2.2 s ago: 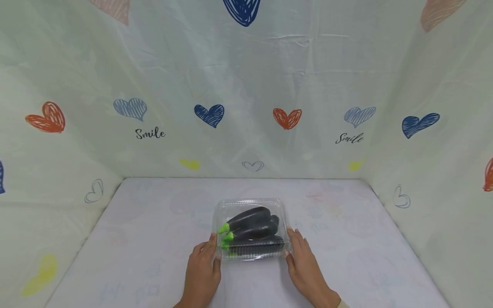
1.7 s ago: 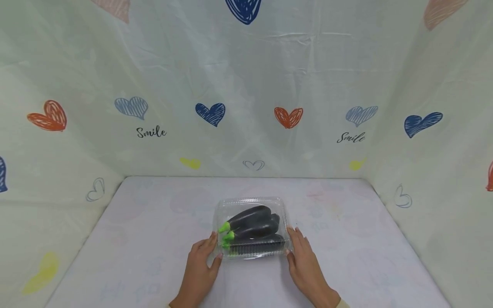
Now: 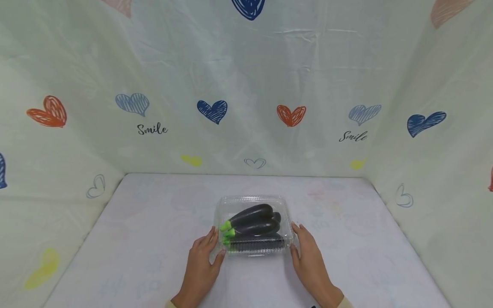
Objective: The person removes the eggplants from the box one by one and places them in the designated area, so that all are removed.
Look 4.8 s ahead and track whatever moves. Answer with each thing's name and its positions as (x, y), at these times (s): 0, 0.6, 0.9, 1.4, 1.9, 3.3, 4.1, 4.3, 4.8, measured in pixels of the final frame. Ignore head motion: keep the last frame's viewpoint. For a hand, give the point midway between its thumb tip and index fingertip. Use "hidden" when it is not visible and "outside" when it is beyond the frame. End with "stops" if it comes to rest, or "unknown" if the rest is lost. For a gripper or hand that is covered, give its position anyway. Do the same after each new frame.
right hand: (291, 237) (290, 239) (291, 238) (293, 230) (293, 224) (292, 198) (286, 200) (285, 201) (282, 209)

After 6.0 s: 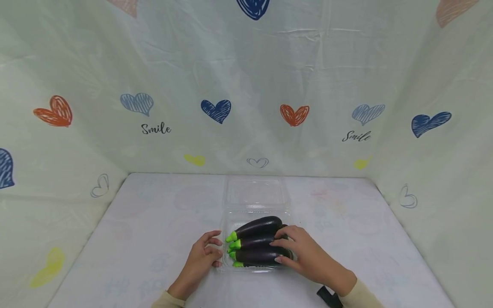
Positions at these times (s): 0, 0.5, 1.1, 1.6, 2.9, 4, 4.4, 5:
purple eggplant with green stem: (261, 255) (262, 257) (266, 251) (279, 236) (310, 212) (323, 203) (319, 202) (314, 200)
right hand: (272, 256) (271, 262) (279, 254) (293, 239) (323, 217) (335, 207) (329, 205) (327, 204)

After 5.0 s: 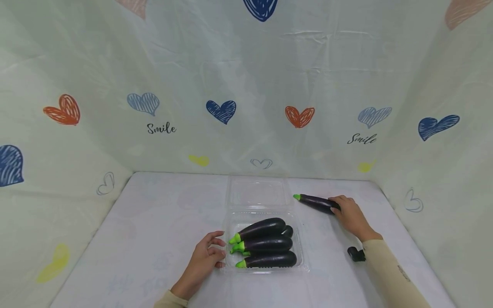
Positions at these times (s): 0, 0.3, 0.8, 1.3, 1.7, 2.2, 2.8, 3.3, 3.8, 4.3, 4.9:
right hand: (331, 207) (330, 203) (330, 201) (330, 201) (320, 204) (292, 223) (279, 242) (278, 246) (276, 248) (275, 251) (283, 245)

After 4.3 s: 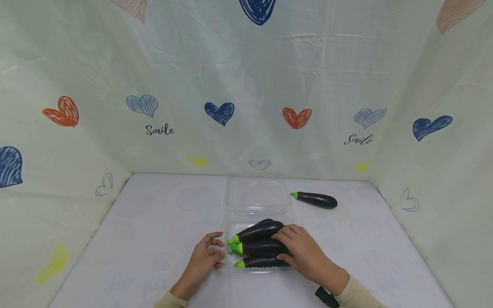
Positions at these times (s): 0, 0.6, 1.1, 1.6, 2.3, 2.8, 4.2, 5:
purple eggplant with green stem: (263, 247) (268, 241) (285, 227) (303, 217) (320, 212) (323, 213) (317, 211) (316, 211)
right hand: (273, 251) (281, 244) (300, 231) (317, 222) (334, 217) (336, 219) (328, 215) (319, 218)

